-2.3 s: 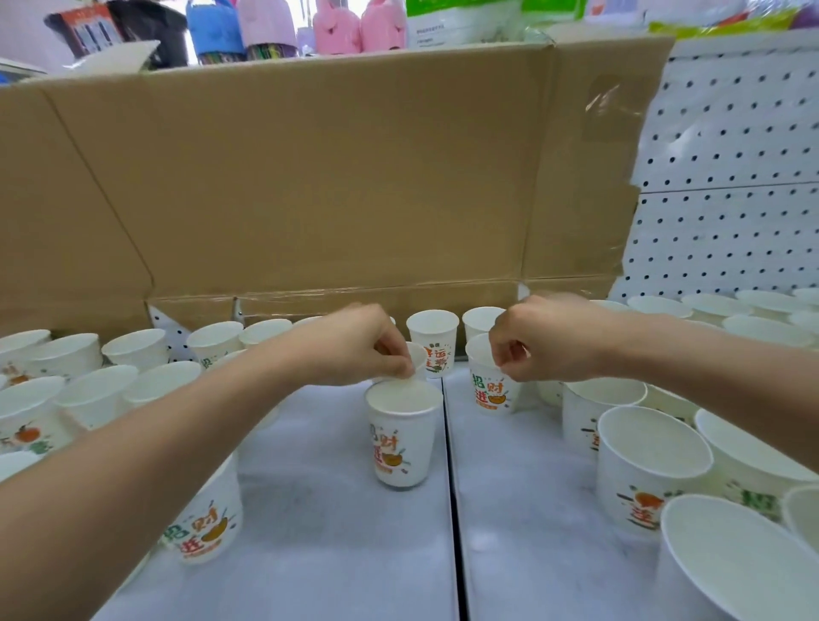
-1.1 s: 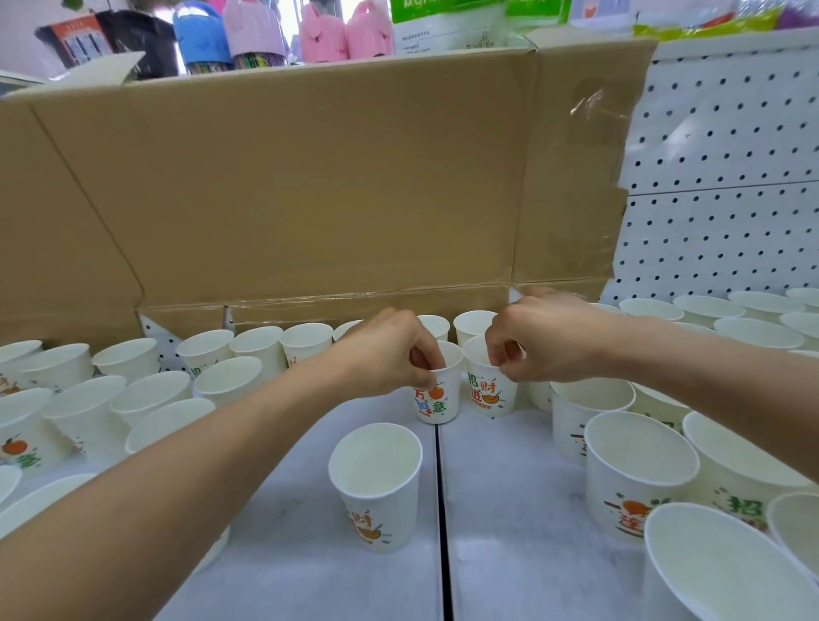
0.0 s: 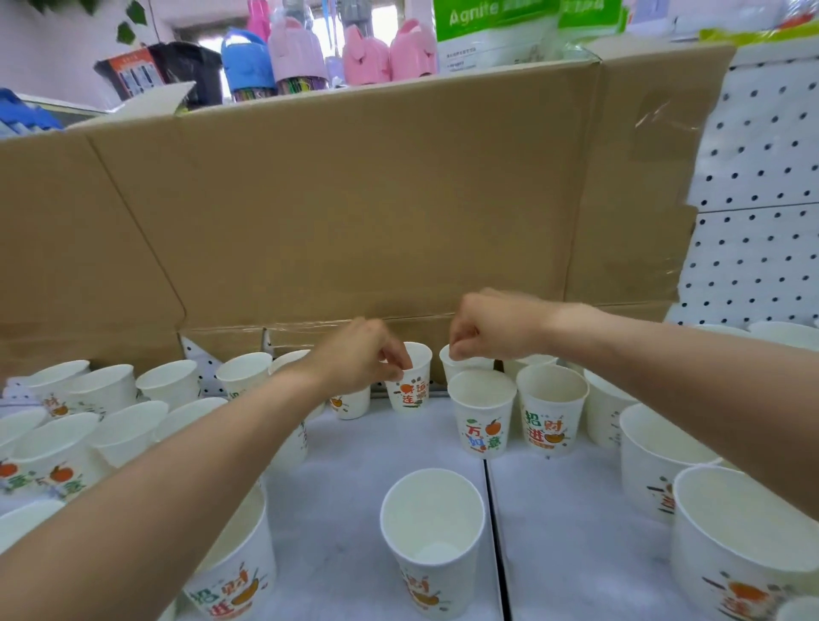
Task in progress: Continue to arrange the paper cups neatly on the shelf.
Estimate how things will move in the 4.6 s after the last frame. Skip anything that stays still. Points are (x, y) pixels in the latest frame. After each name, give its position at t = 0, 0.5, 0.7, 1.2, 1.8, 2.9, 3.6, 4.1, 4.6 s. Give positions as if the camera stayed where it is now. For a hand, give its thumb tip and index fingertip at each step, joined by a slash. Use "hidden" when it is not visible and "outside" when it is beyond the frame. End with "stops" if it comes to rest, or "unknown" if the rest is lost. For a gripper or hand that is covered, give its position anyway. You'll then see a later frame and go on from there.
paper cup with gold ingot print: (434, 540) (434, 540) (434, 540) (430, 547) (460, 513) (580, 470) (576, 449) stops
paper cup with gold ingot print: (233, 563) (233, 563) (233, 563) (220, 565) (333, 489) (496, 467) (494, 442) stops
paper cup with gold ingot print: hidden hidden outside outside outside outside outside (111, 607) (458, 598)
paper cup with red lettering: (218, 467) (218, 467) (218, 467) (218, 467) (218, 467) (218, 467) (218, 467) (210, 528) outside
left hand: (401, 372)/(411, 368) (402, 374)/(413, 362) (396, 372)/(402, 351) (259, 556)/(253, 461) (366, 497)/(356, 415) (533, 469)/(503, 400) (217, 541)/(171, 469) (146, 610)/(113, 610) (472, 604)/(444, 593)
right hand: (448, 349)/(459, 359) (455, 351)/(453, 359) (443, 375)/(441, 379) (396, 569)/(374, 461) (440, 540)/(410, 450) (599, 471)/(599, 474) (231, 552)/(241, 444) (224, 513)/(234, 499) (570, 606)/(554, 579)

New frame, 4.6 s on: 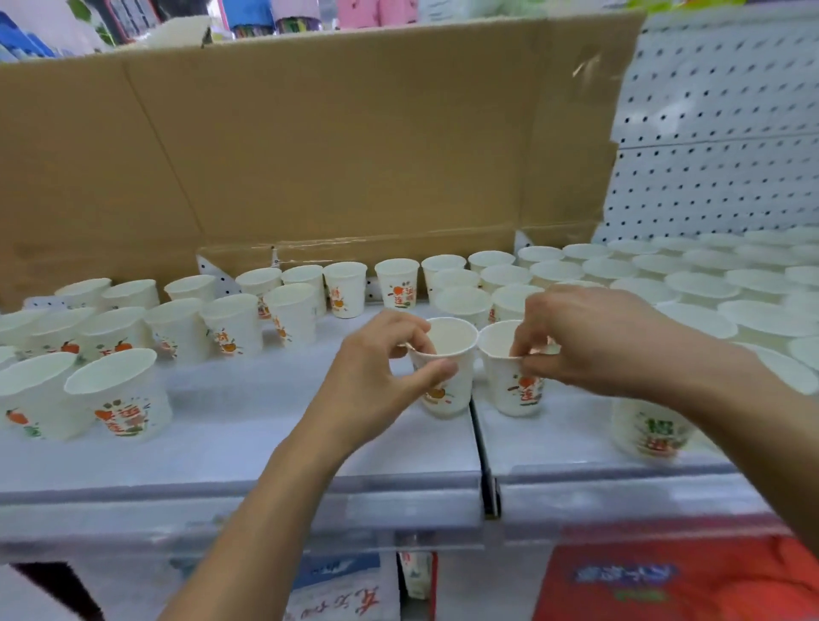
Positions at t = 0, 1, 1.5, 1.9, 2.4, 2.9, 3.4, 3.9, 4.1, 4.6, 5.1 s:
paper cup with gold ingot print: (444, 366) (478, 358) (476, 347) stops
paper cup with red lettering: (514, 368) (545, 358) (540, 340) stops
paper cup with orange fruit print: (38, 397) (38, 397) (38, 397) (38, 397) (48, 394) (190, 391) (467, 401) (483, 406) (485, 407) (504, 400) (504, 400)
paper cup with red lettering: (122, 393) (122, 393) (122, 393) (122, 393) (124, 394) (289, 383) (550, 397) (567, 405) (569, 402) (579, 397) (579, 397)
left hand: (453, 364)/(435, 363) (501, 338)/(465, 303) (496, 336)/(442, 293) (82, 399)/(36, 368) (61, 380)/(7, 326) (197, 368)/(168, 322) (512, 380)/(459, 332) (547, 395)/(468, 330) (543, 390)/(473, 333) (504, 360)/(454, 332) (335, 243)/(345, 245)
right hand: (509, 360)/(501, 354) (524, 339)/(533, 288) (514, 321)/(519, 278) (193, 390)/(202, 333) (49, 401)/(96, 327) (223, 384)/(260, 304) (522, 406)/(524, 318) (552, 411)/(546, 334) (557, 415)/(549, 341) (543, 355)/(516, 306) (398, 258)/(391, 257)

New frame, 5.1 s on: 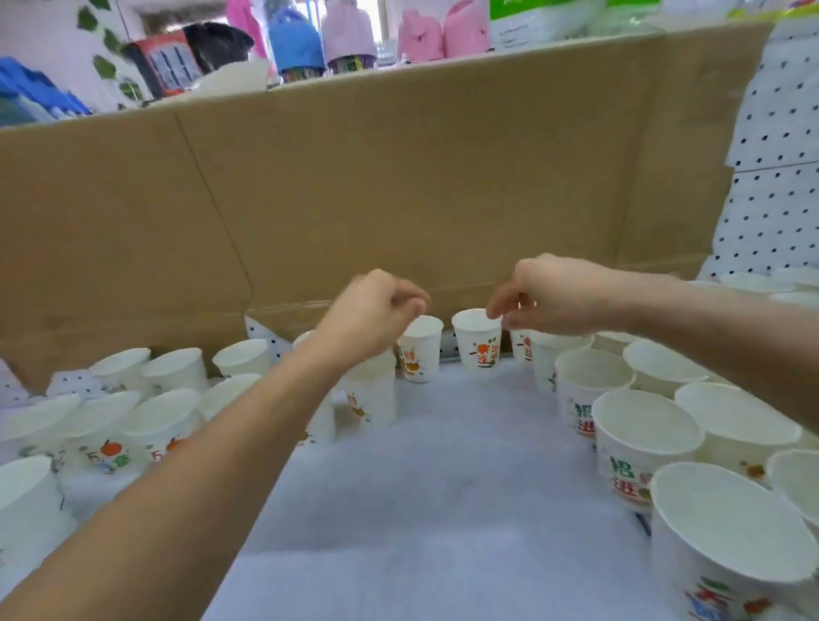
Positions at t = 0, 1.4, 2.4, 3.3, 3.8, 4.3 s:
paper cup with gold ingot print: (316, 420) (307, 406) (426, 379) (439, 373) (439, 371) (426, 370)
paper cup with gold ingot print: (371, 391) (378, 388) (497, 377) (498, 371) (496, 365) (486, 368)
left hand: (422, 303)/(431, 304) (309, 405)/(307, 405) (427, 376)/(435, 370) (447, 369)/(429, 317) (452, 361)/(427, 319) (331, 319)/(317, 300)
right hand: (499, 317)/(485, 315) (393, 373)/(394, 373) (494, 365)/(494, 366) (487, 369)/(474, 324) (498, 362)/(504, 364) (419, 318)/(417, 319)

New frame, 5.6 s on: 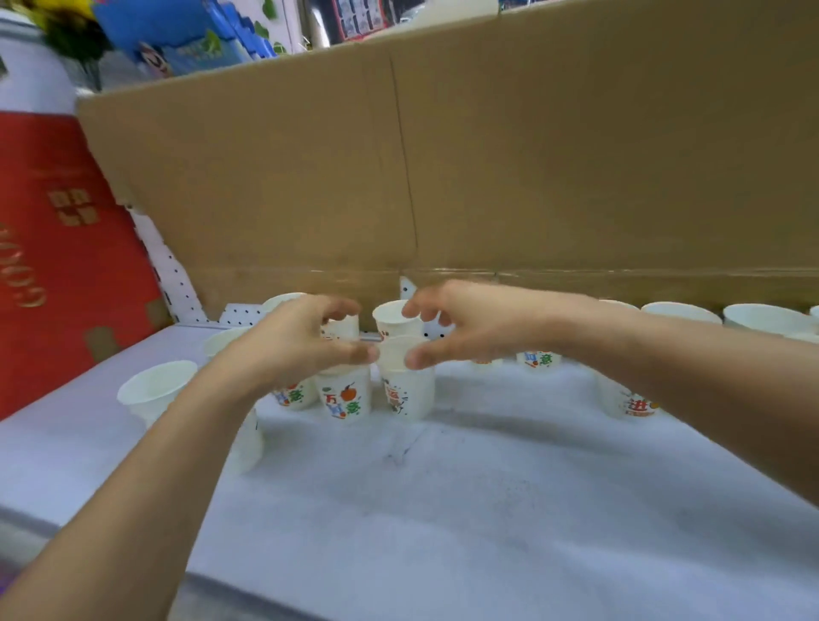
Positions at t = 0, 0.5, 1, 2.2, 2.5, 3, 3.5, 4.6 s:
paper cup with orange fruit print: (343, 388) (383, 395) (655, 446) (659, 421) stops
paper cup with red lettering: (407, 378) (457, 373) (787, 472) (795, 435) stops
paper cup with gold ingot print: hidden hidden hidden (154, 414) (154, 414) (163, 402) (276, 472) (704, 554)
paper cup with red lettering: hidden hidden (219, 425) (219, 425) (219, 425) (207, 425) (361, 490) outside
left hand: (381, 347)/(365, 309) (398, 395)/(392, 336) (701, 460)/(669, 368) (663, 536)/(607, 423) (269, 514)/(225, 449) (177, 415)/(123, 347) (290, 490)/(277, 398) (724, 565)/(721, 524)
right hand: (406, 356)/(401, 310) (438, 357)/(434, 300) (771, 464)/(715, 395) (723, 614)/(650, 453) (314, 601)/(344, 437) (136, 439)/(226, 340) (313, 514)/(369, 414) outside

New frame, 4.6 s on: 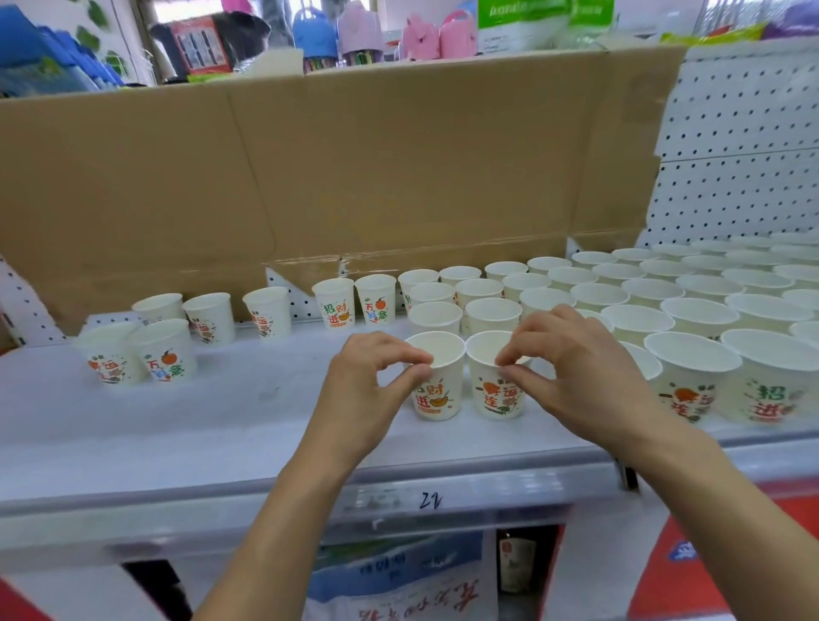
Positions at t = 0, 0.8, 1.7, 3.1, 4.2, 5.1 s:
paper cup with gold ingot print: (435, 375) (443, 367) hidden (436, 355) stops
paper cup with red lettering: (496, 374) (502, 356) hidden (507, 343) stops
paper cup with red lettering: (111, 352) (111, 352) (113, 353) (447, 407) (470, 403) (470, 403)
paper cup with orange fruit print: (164, 350) (164, 350) (160, 356) (532, 404) stops
left hand: (431, 368)/(434, 353) (430, 356)/(430, 328) (118, 347)/(103, 312) (486, 397)/(424, 343) (313, 331)/(307, 302) (328, 300)/(338, 301)
right hand: (498, 369)/(496, 368) (468, 348)/(466, 324) (110, 351)/(151, 302) (507, 409)/(510, 365) (374, 295)/(370, 290) (373, 284)/(375, 287)

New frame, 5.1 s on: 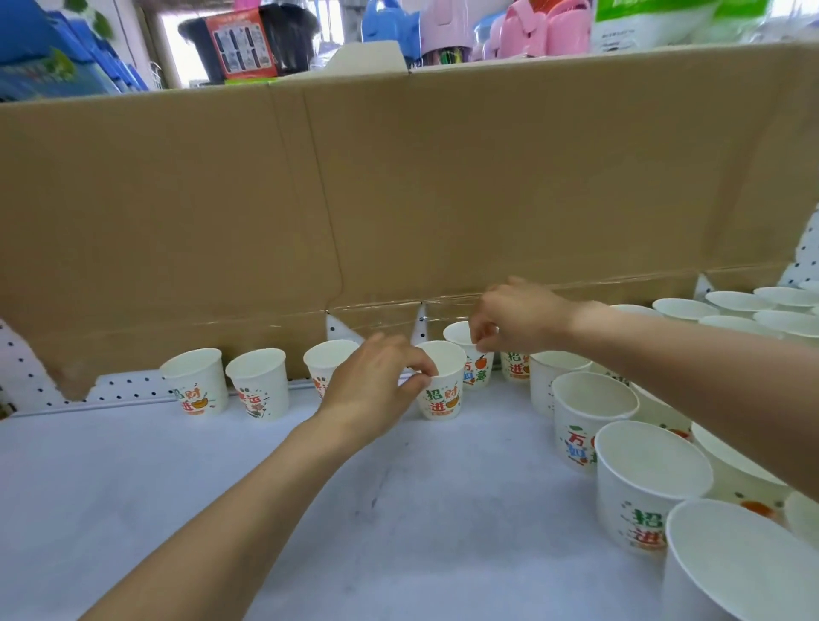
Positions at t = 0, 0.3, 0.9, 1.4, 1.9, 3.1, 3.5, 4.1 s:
paper cup with gold ingot print: (439, 380) (487, 386) (494, 377) stops
paper cup with red lettering: (258, 382) (258, 382) (258, 382) (269, 390) (272, 425) (502, 513) (556, 517) (561, 513)
paper cup with red lettering: (329, 365) (329, 365) (329, 365) (317, 378) (352, 407) (525, 434) (526, 418) (523, 424)
left hand: (428, 368)/(438, 367) (477, 369)/(489, 370) (287, 366)/(251, 317) (284, 380)/(261, 347) (288, 414)/(269, 369) (572, 527)/(496, 418) (650, 540)/(542, 418) (267, 379)/(244, 345)
right hand: (474, 341)/(474, 343) (483, 324)/(472, 323) (339, 356)/(348, 327) (289, 379)/(321, 350) (343, 400)/(349, 395) (539, 458)/(533, 444) (552, 431)/(539, 440) (481, 352)/(461, 334)

